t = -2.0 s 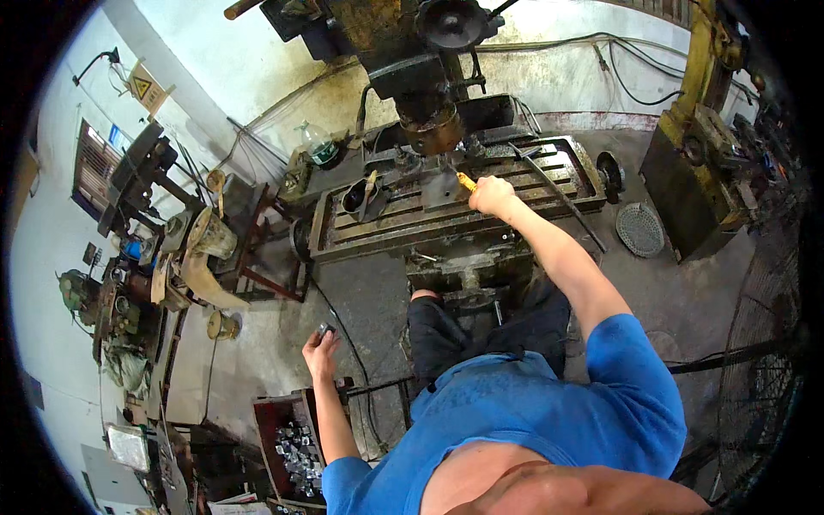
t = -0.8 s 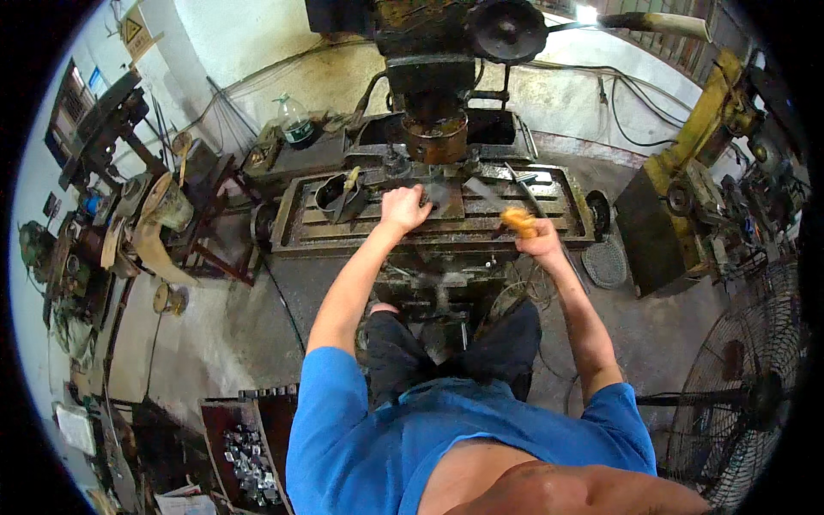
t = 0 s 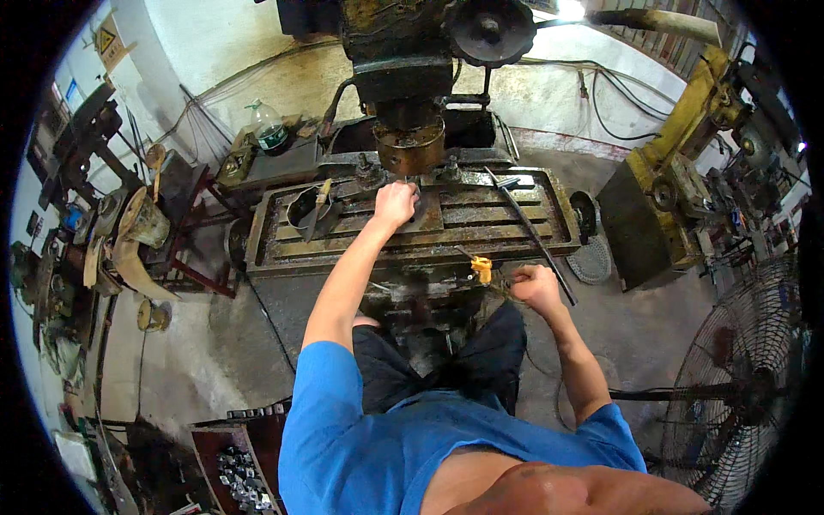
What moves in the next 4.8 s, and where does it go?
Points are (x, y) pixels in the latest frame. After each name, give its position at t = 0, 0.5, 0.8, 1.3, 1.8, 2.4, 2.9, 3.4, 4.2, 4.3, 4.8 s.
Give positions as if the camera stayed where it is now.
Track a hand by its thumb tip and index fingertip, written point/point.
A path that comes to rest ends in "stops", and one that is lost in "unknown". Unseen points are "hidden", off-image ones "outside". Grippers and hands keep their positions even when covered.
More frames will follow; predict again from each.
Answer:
oil brush: (319, 206) (319, 206) (319, 206) (319, 206) (320, 203) (387, 187) (395, 192) (403, 196) (410, 192) stops
long feed lever with pale grip: (640, 19) (640, 22) (627, 83) (609, 120) (608, 118) (605, 119) (602, 132) (592, 136) (599, 129) (601, 128) (612, 99)
left hand: (415, 199)/(410, 195) (412, 193)/(400, 190) (411, 192)/(396, 191) (415, 192)/(397, 196) (321, 219)/(308, 201) (377, 188)/(377, 185) (385, 195)/(386, 192) (386, 204)/(385, 200) (394, 207)/(395, 201) stops
right hand: (519, 285)/(517, 273) (707, 63)/(691, 24) (705, 141)/(682, 101) (654, 201)/(650, 169) (654, 193)/(650, 165) (653, 194)/(648, 164) (639, 207)/(635, 182) (627, 215)/(624, 195) (641, 190)/(634, 177) (642, 178)/(638, 171) (676, 143)/(667, 122)

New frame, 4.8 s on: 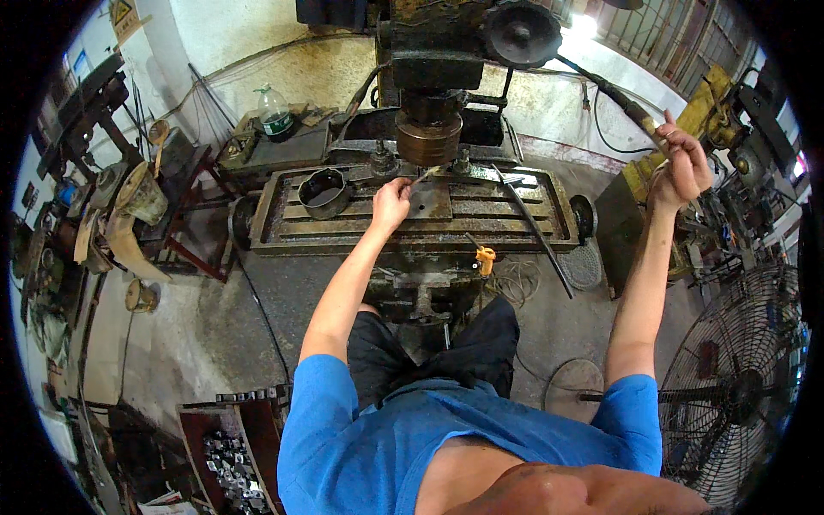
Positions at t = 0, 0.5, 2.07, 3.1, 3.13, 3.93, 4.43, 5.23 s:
yellow air blow gun: (485, 259) (485, 259) (447, 194) (491, 279) (491, 279) (492, 275) (464, 221) (473, 240)
oil brush: (422, 178) (389, 179) (322, 193) (297, 213) (295, 214) (322, 188) stops
long feed lever with pale grip: (627, 107) (648, 48) stops
left hand: (407, 188)/(408, 183) (373, 194)/(372, 188) (196, 352)/(192, 346) (289, 225)/(288, 220) (285, 225)/(284, 218) (305, 196)/(307, 195) (301, 197)/(303, 200) (221, 435)/(209, 424)
right hand: (678, 151)/(671, 133) (712, 128)/(730, 115) (459, 218)/(466, 212) (507, 307)/(513, 299) (508, 307)/(513, 299) (506, 304)/(511, 296) (479, 242)/(486, 237) (489, 270)/(495, 261)

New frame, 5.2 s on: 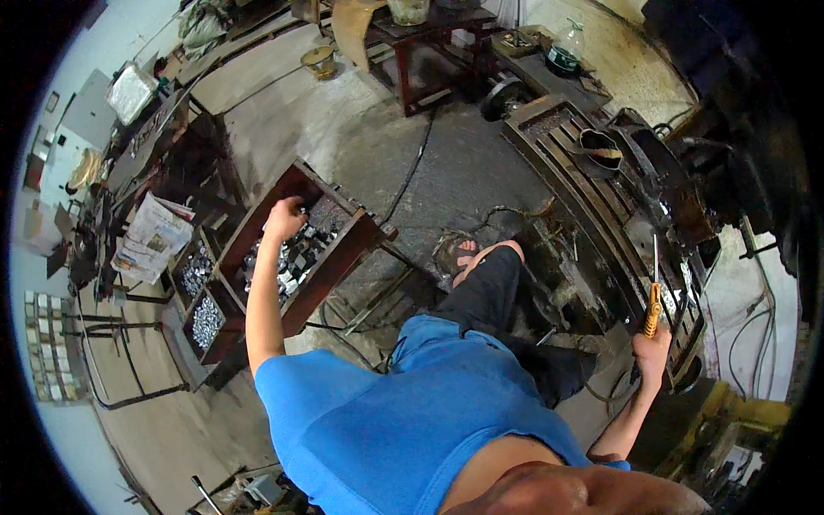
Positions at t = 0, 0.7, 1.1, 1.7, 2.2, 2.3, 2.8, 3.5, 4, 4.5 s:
yellow air blow gun: (653, 306) (634, 300) (627, 301) (576, 298) (506, 249) (521, 263) (654, 306) (632, 313) (632, 326) (632, 326)
small steel block: hidden hidden hidden (309, 212) (466, 189) (490, 191) (663, 238) (670, 245) (675, 238) (671, 229)
left hand: (303, 216)/(302, 198) (294, 253)/(289, 242) (288, 253)/(281, 243) (315, 218)/(303, 205) (440, 196)/(447, 174) (457, 196)/(463, 176) (622, 229)/(633, 227) (639, 236)/(645, 226) (646, 229)/(647, 220) (649, 230)/(640, 217)
right hand: (640, 336)/(646, 336) (627, 331)/(634, 327) (622, 333)/(630, 329) (576, 331)/(581, 313) (523, 288)/(529, 282) (543, 300)/(547, 292) (648, 331)/(649, 333) (624, 327)/(625, 326) (659, 361)/(664, 349) unknown

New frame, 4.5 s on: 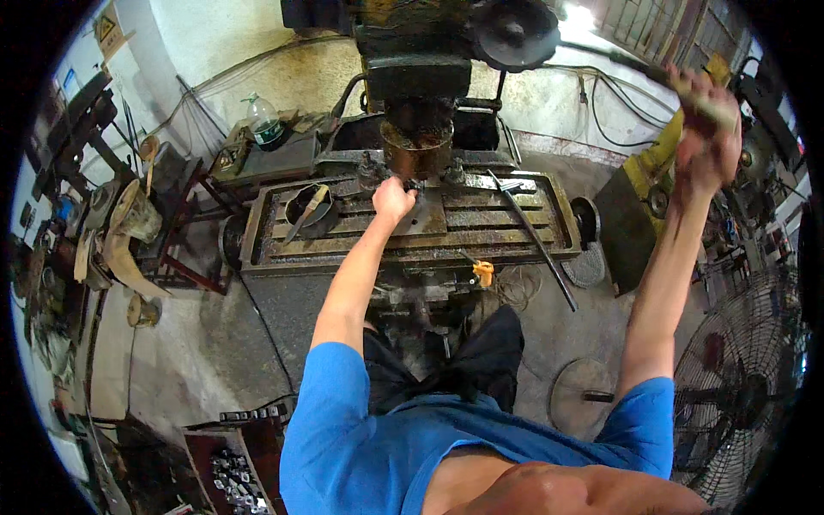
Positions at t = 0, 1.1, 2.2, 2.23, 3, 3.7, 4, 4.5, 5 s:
long feed lever with pale grip: (654, 73) (629, 118) (620, 146) (623, 149) (607, 139) (618, 131) (625, 122) (655, 60) (678, 48)
small steel block: hidden hidden hidden hidden hidden (183, 390) (190, 327) (220, 321) (192, 347)
left hand: (414, 194)/(399, 194) (414, 195)/(396, 196) (220, 393)/(210, 380) (215, 407)/(204, 396) (247, 468)/(240, 474) (170, 387)/(175, 388) (183, 336)/(185, 328) (208, 320)/(212, 315) (182, 348)/(190, 342)
right hand: (726, 130)/(710, 88) (677, 192)/(674, 189) (647, 208)/(643, 188) (647, 206)/(643, 184) (643, 191)/(642, 181) (663, 199)/(658, 195) (679, 180)/(671, 177) (723, 79)/(706, 58) (489, 283)/(486, 280)

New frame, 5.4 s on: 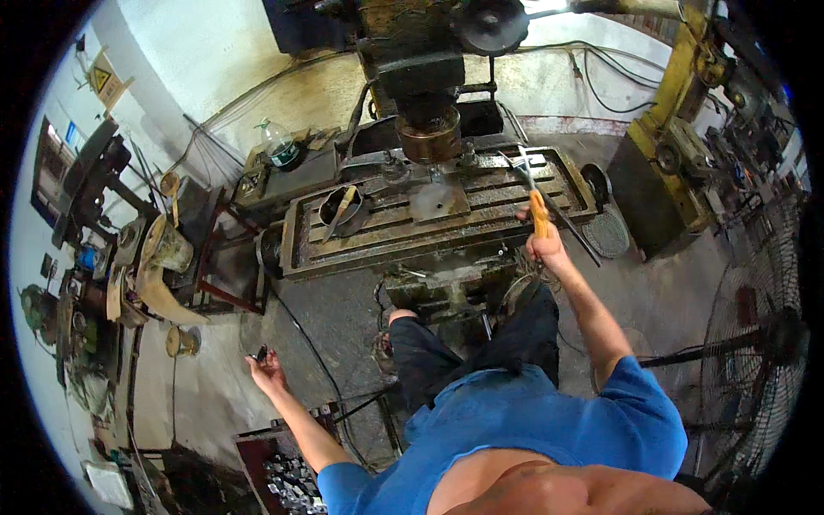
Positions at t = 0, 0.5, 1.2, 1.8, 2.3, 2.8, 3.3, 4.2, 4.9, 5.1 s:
yellow air blow gun: (538, 212) (463, 185) (400, 340) (435, 309) (488, 212) (508, 232) (512, 243) stops
long feed lever with pale grip: (631, 5) (631, 5) (631, 5) (631, 5) (631, 5) (631, 5) (631, 5) (631, 5) (616, 3) (621, 50)
small steel block: (261, 354) (259, 349) (340, 335) (345, 322) (427, 204) (431, 200) (426, 196) (441, 174) (431, 177) (434, 176)
left hand: (244, 354)/(254, 347) (245, 349)/(254, 343) (327, 340)/(330, 330) (345, 319)/(340, 313) (432, 213)/(425, 201) (388, 216)/(393, 204) (421, 208)/(418, 197) (439, 183)/(433, 180) stops
right hand: (525, 247)/(519, 237) (476, 204)/(483, 201) (434, 347)/(435, 334) (476, 319)/(476, 306) (510, 232)/(513, 226) (517, 246)/(517, 242) (578, 368)/(553, 362) (635, 196)/(607, 148) (703, 4)/outside (712, 91)/(675, 51)

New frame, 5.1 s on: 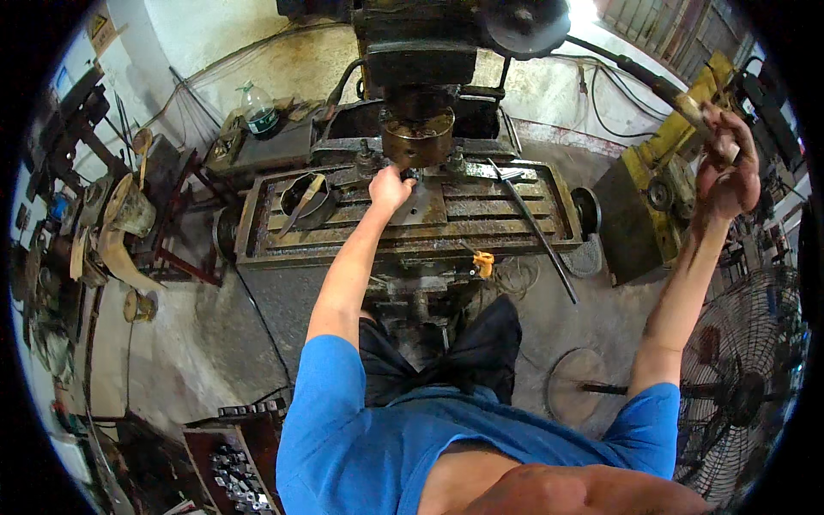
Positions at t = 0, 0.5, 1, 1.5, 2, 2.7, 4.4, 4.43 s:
oil brush: (304, 202) (304, 202) (304, 202) (304, 202) (304, 202) (322, 192) (403, 192) (404, 192)
long feed lever with pale grip: (663, 88) (644, 112) (643, 112) (634, 129) (632, 126) (630, 124) (606, 137) (607, 136)
left hand: (413, 182)/(403, 173) (412, 180)/(398, 178) (414, 181)/(397, 180) (414, 184)/(397, 182) (378, 190)/(370, 171) (316, 217)/(318, 208) (386, 203)/(391, 196) (386, 203)/(391, 197)
right hand: (751, 165)/(719, 106) (706, 192)/(685, 158) (697, 180)/(687, 155) (676, 203)/(670, 180) (674, 199)/(669, 176) (673, 199)/(670, 174) (640, 218)/(633, 204) (640, 218)/(634, 203)

